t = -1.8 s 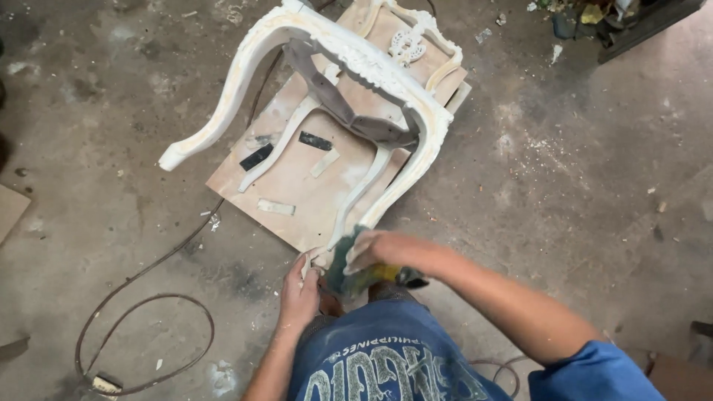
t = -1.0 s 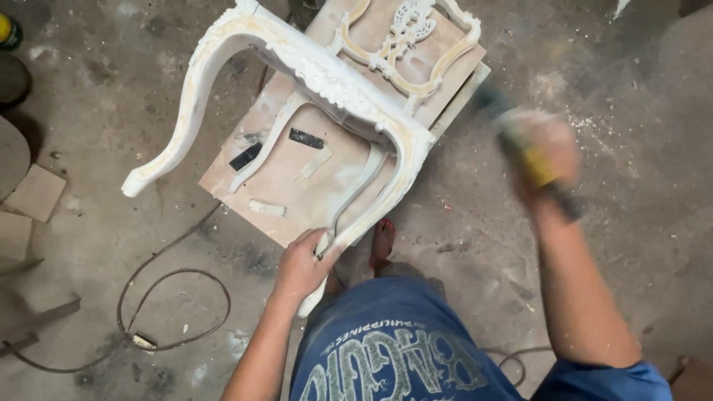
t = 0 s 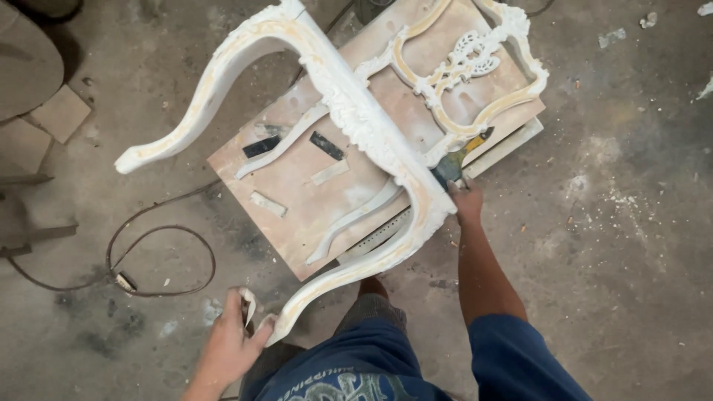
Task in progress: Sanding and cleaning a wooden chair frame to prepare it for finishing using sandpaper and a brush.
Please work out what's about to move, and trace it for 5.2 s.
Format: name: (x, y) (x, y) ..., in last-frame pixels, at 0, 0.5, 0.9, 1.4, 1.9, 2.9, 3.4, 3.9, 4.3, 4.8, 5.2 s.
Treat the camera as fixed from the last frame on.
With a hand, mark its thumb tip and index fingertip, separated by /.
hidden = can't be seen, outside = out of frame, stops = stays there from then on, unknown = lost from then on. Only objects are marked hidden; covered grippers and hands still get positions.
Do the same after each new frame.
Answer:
wide paintbrush with yellow handle: (462, 154) (468, 140) (468, 140) (468, 140) (468, 140) (468, 140) hidden hidden hidden hidden hidden
folded strip of pale sandpaper: (247, 305) (224, 286) (232, 339) (321, 374) (276, 350) (281, 349) (274, 371) (279, 337) (282, 329) (284, 328) (280, 336)
left hand: (272, 318)/(254, 311) (240, 294)/(240, 286) (228, 330)/(232, 330) (192, 254)/(187, 220) (182, 141)/(192, 69) (139, 187)/(157, 158) (245, 314)/(278, 324) (289, 261)/(318, 258) (253, 134)/(274, 121) (257, 132)/(268, 119) (260, 133)/(269, 118)
right hand: (449, 181)/(464, 176) (441, 293)/(461, 282) (228, 384)/(249, 359) (319, 387)/(331, 390) (281, 342)/(282, 358) (276, 345)/(290, 347) (264, 364)/(287, 372) (271, 332)/(287, 331) (271, 326)/(287, 323) (273, 325)/(288, 320) (270, 331)/(279, 329)

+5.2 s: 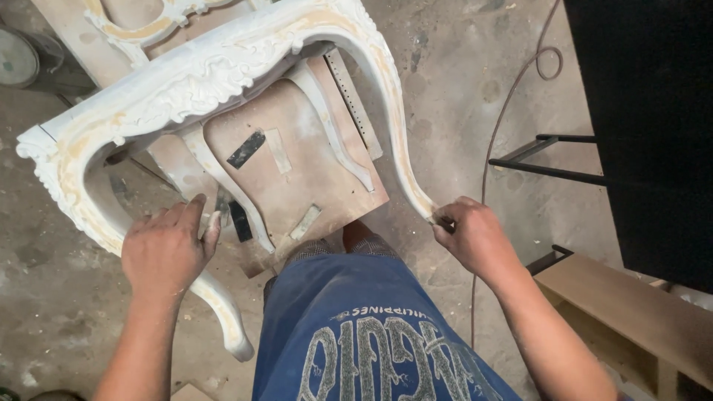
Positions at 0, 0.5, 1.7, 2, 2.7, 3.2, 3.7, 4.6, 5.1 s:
folded strip of pale sandpaper: (441, 219) (438, 216) (441, 216) (439, 214) (423, 200) (440, 219) (431, 214) (426, 212) (417, 202)
left hand: (217, 212)/(200, 200) (217, 211)/(199, 199) (215, 209)/(198, 201) (217, 210)/(199, 201) (219, 211)/(200, 201) (219, 210)/(199, 200) (215, 210)/(197, 200) (203, 210)/(198, 200) (196, 216)/(197, 203)
right hand: (435, 228)/(434, 220) (432, 226)/(432, 219) (428, 225)/(428, 212) (427, 222)/(427, 208) (418, 208)/(415, 202) (430, 225)/(434, 212) (425, 217)/(427, 216) (418, 215)/(422, 208) (411, 201)/(415, 204)

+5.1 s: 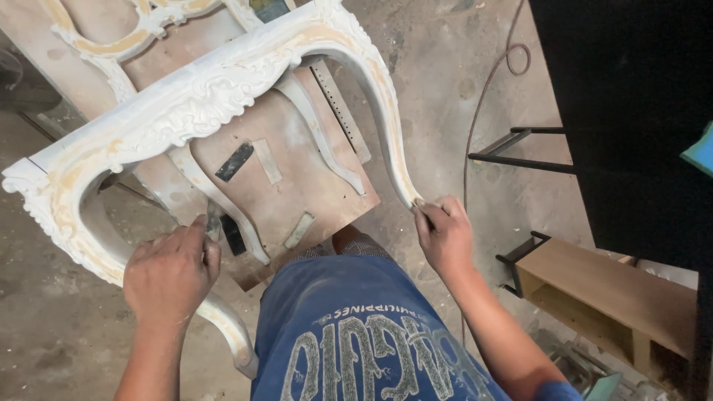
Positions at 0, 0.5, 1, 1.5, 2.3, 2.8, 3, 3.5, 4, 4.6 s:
folded strip of pale sandpaper: (420, 207) (409, 186) (415, 203) (401, 150) (398, 129) (386, 82) (385, 79) (383, 76) (382, 68) (498, 160)
left hand: (201, 236)/(202, 223) (200, 238)/(202, 223) (202, 237)/(203, 227) (196, 234)/(199, 234) (203, 235)/(199, 231) (203, 238)/(200, 235) (198, 238)/(195, 237) (197, 237)/(194, 236) (198, 237)/(196, 235) (231, 232)/(221, 211)
right hand: (414, 207)/(418, 209) (408, 192)/(409, 193) (409, 201)/(410, 200) (398, 155)/(397, 153) (391, 125)/(391, 122) (378, 86)/(381, 83) (380, 79)/(373, 76) (382, 77)/(373, 89) (374, 73)/(376, 80) (481, 160)/(482, 155)

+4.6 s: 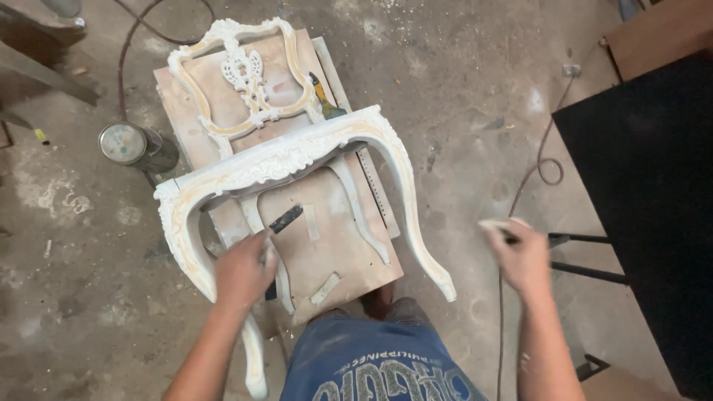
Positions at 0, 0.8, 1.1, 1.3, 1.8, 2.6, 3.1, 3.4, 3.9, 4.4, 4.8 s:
folded strip of pale sandpaper: (496, 227) (580, 224) (520, 189) (495, 161) (414, 109) (374, 68) (412, 130) (408, 143) (404, 146) (402, 143) (415, 139)
left hand: (277, 255)/(273, 241) (474, 252)/(425, 223) (469, 269)/(431, 262) (442, 244)/(405, 238) (398, 154)/(406, 175) (412, 162)/(398, 174) (413, 174)/(394, 178) (416, 174)/(394, 178) (418, 177)/(401, 184) stops
right hand: (481, 226)/(483, 224) (572, 225)/(575, 230) (519, 191)/(517, 190) (499, 167)/(498, 168) (407, 118)/(408, 103) (388, 68)/(385, 73) (407, 141)/(416, 138) (402, 154)/(404, 150) (404, 155)/(404, 155) (402, 153)/(405, 152) (411, 153)/(414, 154)

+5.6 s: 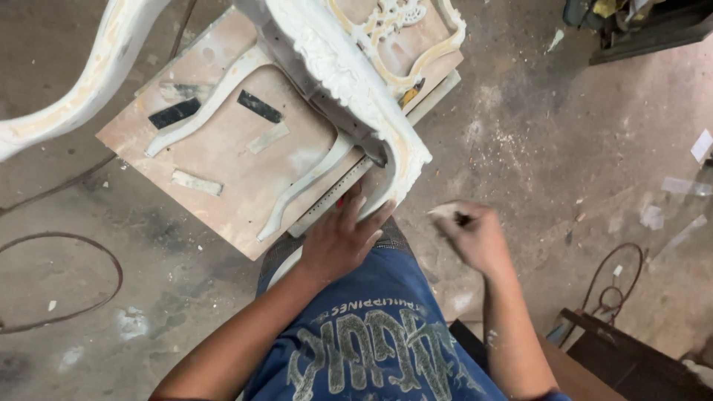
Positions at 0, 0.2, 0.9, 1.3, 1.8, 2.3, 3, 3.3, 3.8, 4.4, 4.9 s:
wide paintbrush with yellow handle: (408, 98) (408, 98) (405, 106) (510, 17) outside (439, 196) (424, 124) outside outside outside outside
folded strip of pale sandpaper: (448, 212) (483, 182) (494, 118) (500, 83) hidden hidden hidden hidden outside hidden hidden
left hand: (378, 232)/(393, 204) (384, 231)/(399, 207) (336, 255)/(306, 237) (293, 284)/(271, 296) (296, 290)/(276, 279) (301, 288)/(277, 275) (315, 267)/(287, 258) (315, 266)/(291, 262) (309, 267)/(290, 253) (316, 262)/(291, 257) (314, 263)/(292, 257)
right hand: (435, 222)/(433, 220) (474, 187)/(470, 187) (387, 124)/(401, 131) (490, 42)/(492, 23) outside (440, 186)/(429, 179) (411, 133)/(424, 141) outside (50, 60)/(34, 36) outside outside

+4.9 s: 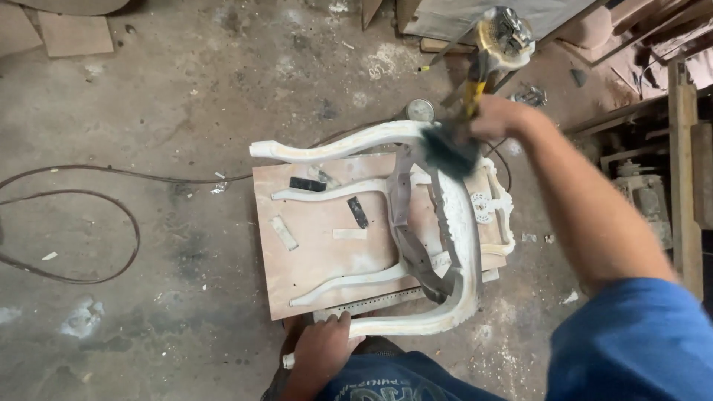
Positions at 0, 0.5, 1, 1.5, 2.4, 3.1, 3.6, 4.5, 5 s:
wide paintbrush with yellow handle: (466, 117) (292, 145) (279, 111) (330, 135) (452, 170) (509, 320) (523, 367) (514, 326) (521, 361)
left hand: (364, 340)/(346, 325) (364, 341)/(346, 320) (365, 341)/(348, 317) (363, 339)/(348, 322) (374, 325)/(366, 335) (462, 291)/(451, 261) (441, 218)/(462, 180) (449, 342)/(427, 311) (381, 336)/(352, 333)
right hand: (456, 137)/(454, 129) (292, 161)/(292, 149) (285, 142)/(291, 131) (310, 144)/(340, 139) (457, 183)/(463, 182) (521, 320)/(524, 324) (518, 372)/(518, 374) (511, 334)/(513, 335) (514, 364)/(515, 366)

